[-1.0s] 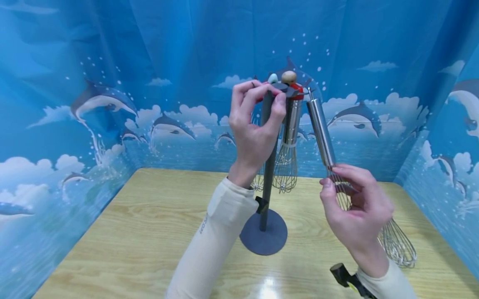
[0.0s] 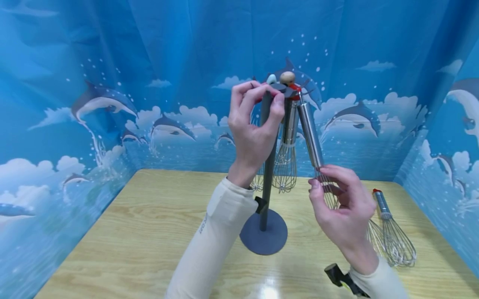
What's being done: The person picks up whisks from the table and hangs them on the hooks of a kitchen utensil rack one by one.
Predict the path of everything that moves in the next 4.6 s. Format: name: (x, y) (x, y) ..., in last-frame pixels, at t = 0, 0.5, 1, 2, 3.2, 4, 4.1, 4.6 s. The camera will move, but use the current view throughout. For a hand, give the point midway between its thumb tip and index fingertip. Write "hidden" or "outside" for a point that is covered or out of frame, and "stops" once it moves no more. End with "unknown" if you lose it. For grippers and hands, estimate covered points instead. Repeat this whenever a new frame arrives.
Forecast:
steel whisk with thick handle: (316, 156) (305, 151) (300, 150) (295, 139) stops
slim steel whisk with hanging loop: (373, 232) (373, 232) (373, 232) (373, 232) (373, 232) (367, 217) stops
left hand: (278, 94) (278, 95) (279, 95) (278, 90) (291, 93) (292, 94) (288, 95) (272, 93)
right hand: (318, 177) (305, 180) (298, 182) (309, 194) (355, 215) (363, 229) (362, 229) (358, 229)

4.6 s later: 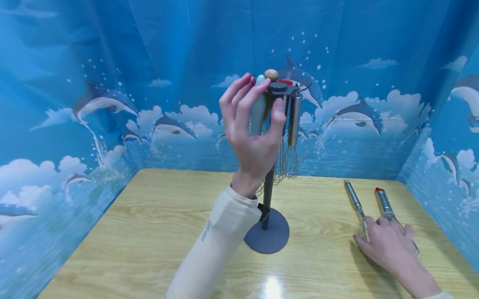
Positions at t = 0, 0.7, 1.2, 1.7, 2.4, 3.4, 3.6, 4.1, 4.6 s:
slim steel whisk with hanging loop: (364, 218) (351, 217) (350, 216) (347, 213) (344, 198) (350, 184) (349, 181) (348, 176) (346, 173)
right hand: (360, 228) (349, 227) (349, 226) (349, 223) (347, 213) (353, 200) (353, 199) (353, 194) (352, 191)

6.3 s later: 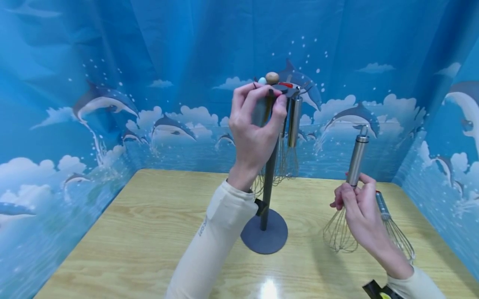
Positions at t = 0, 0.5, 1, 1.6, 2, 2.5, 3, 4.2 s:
slim steel whisk with hanging loop: (351, 187) (338, 177) (332, 166) (326, 153) (321, 149) (309, 154) (296, 155) (293, 152)
right hand: (343, 177) (339, 176) (334, 162) (325, 146) (319, 140) (307, 146) (303, 154) (368, 183)

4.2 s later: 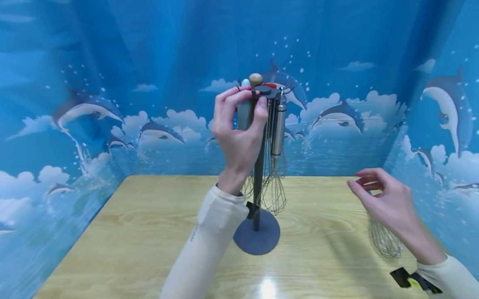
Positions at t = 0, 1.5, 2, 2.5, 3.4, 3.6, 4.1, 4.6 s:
steel whisk with red cap: (382, 231) hidden (376, 220) (375, 212) (360, 174) (356, 169) (336, 159) (320, 156)
left hand: (259, 96) (261, 97) (261, 98) (260, 98) (264, 98) (266, 98) (270, 98) (272, 98)

